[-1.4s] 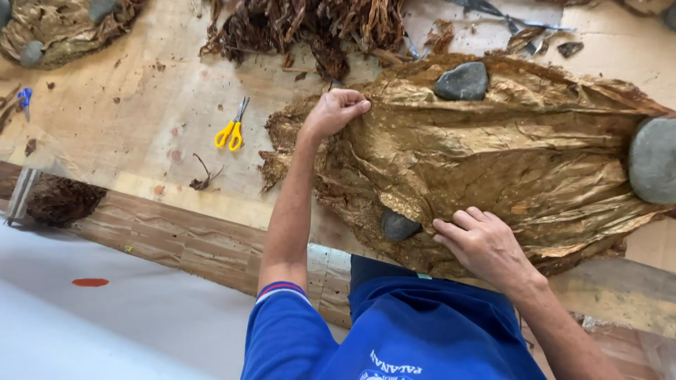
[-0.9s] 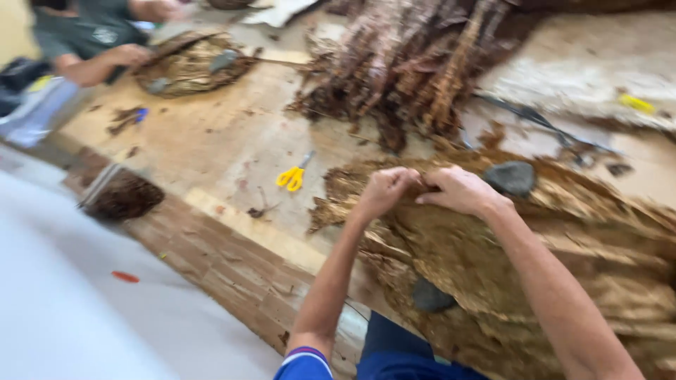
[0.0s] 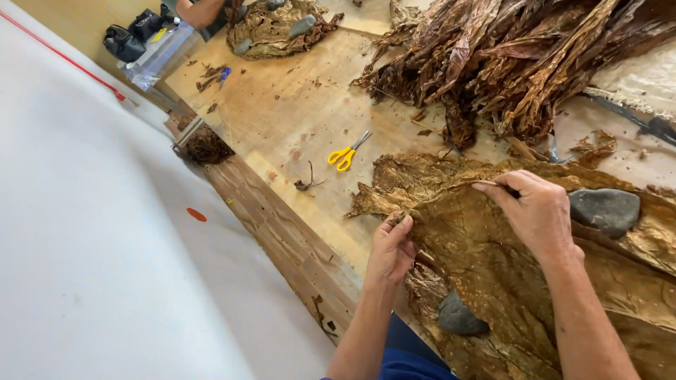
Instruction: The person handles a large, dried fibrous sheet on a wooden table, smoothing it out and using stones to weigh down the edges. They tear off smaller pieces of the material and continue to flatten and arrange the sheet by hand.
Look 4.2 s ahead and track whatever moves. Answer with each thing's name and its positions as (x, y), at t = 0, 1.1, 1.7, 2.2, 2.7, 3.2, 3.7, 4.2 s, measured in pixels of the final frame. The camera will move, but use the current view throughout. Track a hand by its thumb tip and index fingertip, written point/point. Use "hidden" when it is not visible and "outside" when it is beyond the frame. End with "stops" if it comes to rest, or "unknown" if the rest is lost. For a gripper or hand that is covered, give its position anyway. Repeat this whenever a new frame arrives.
large dried golden-brown tobacco leaf: (549, 285) (549, 285) (554, 279) (590, 311) (590, 297) (575, 301) (565, 300) (552, 290)
dark gray angular stone: (603, 210) (603, 210) (603, 210) (603, 210) (603, 210) (603, 210) (588, 211) (589, 202)
left hand: (412, 220)/(406, 219) (393, 206)/(389, 200) (411, 207)/(412, 202) (422, 219)/(412, 205) (419, 202)/(406, 197) (418, 203)/(410, 196) (411, 196)/(407, 200) (430, 201)/(420, 203)
right hand: (481, 191)/(492, 181) (509, 228)/(510, 218) (525, 193)/(536, 201) (514, 208)/(522, 202) (516, 191)/(530, 194) (503, 208)/(533, 206) (593, 203)/(596, 200) (570, 243)/(581, 235)

